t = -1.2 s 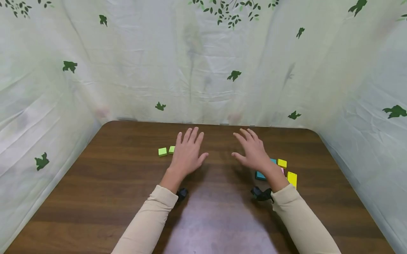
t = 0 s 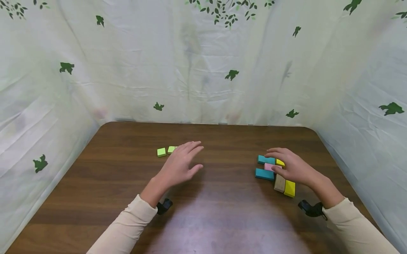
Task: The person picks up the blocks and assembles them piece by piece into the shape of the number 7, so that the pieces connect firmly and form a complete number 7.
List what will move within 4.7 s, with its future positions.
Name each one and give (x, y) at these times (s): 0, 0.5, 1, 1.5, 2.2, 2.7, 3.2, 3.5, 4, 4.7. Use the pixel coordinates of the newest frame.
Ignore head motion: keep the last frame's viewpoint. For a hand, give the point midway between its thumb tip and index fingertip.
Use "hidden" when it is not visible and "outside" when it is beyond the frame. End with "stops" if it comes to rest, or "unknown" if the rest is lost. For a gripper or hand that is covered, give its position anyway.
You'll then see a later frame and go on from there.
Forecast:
blue rectangular block: (265, 174) (265, 174) (265, 174) (265, 174) (268, 175) (267, 177) (266, 177) (264, 178) (264, 182) (253, 180)
left hand: (197, 156) (219, 160) (247, 169) (255, 175) (257, 176) (257, 178) (259, 178) (259, 180) (259, 183) (248, 180)
right hand: (262, 163) (269, 168) (276, 178) (273, 182) (272, 185) stops

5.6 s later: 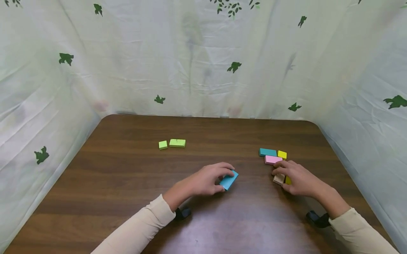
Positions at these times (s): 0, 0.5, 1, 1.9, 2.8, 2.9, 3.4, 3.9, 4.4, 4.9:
blue rectangular block: (228, 181) (212, 187) (209, 193) (210, 194) (210, 194) stops
natural wood block: (279, 178) (275, 177) (265, 175) (258, 174) (253, 163) (250, 162) (242, 160) (233, 162) (225, 167) (221, 171)
left hand: (224, 183) (208, 190) (205, 196) (206, 195) (204, 195) (203, 195) (202, 195) (205, 196) stops
right hand: (271, 180) (267, 179) (256, 176) (251, 174) (246, 162) (245, 161) (236, 160) (227, 162) (217, 167) (215, 169)

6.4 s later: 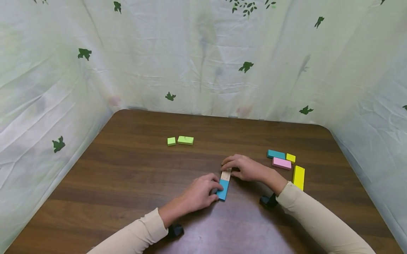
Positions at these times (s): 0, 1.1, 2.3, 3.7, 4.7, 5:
left hand: (216, 193) (219, 188) stops
right hand: (219, 172) (222, 171) (220, 172) (232, 164) (265, 150) (265, 152)

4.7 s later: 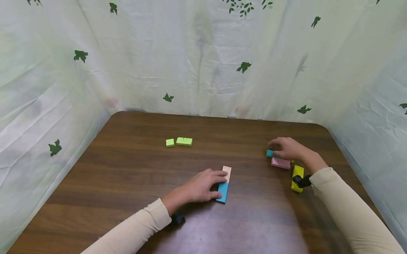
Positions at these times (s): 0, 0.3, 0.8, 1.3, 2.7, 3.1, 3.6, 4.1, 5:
teal rectangular block: (271, 153) (272, 153) (271, 152) (269, 151) (266, 143) (262, 142) (252, 143) (246, 146) (232, 155)
right hand: (264, 150) (264, 153) (260, 152) (259, 152) (257, 143) (253, 142) (243, 143) (237, 146) (225, 155)

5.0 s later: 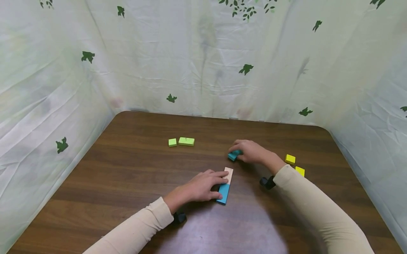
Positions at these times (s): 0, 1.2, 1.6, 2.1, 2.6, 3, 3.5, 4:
teal rectangular block: (234, 155) (232, 162) stops

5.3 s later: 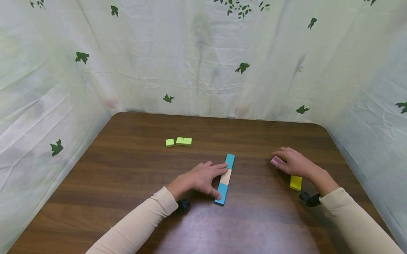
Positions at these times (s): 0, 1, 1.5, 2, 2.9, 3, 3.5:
pink rectangular block: (277, 162) (274, 163) (267, 158) (259, 150) (245, 146) (244, 146) (247, 150)
right hand: (267, 161) (265, 163) (259, 158) (251, 151) (238, 145) (238, 145) (240, 149)

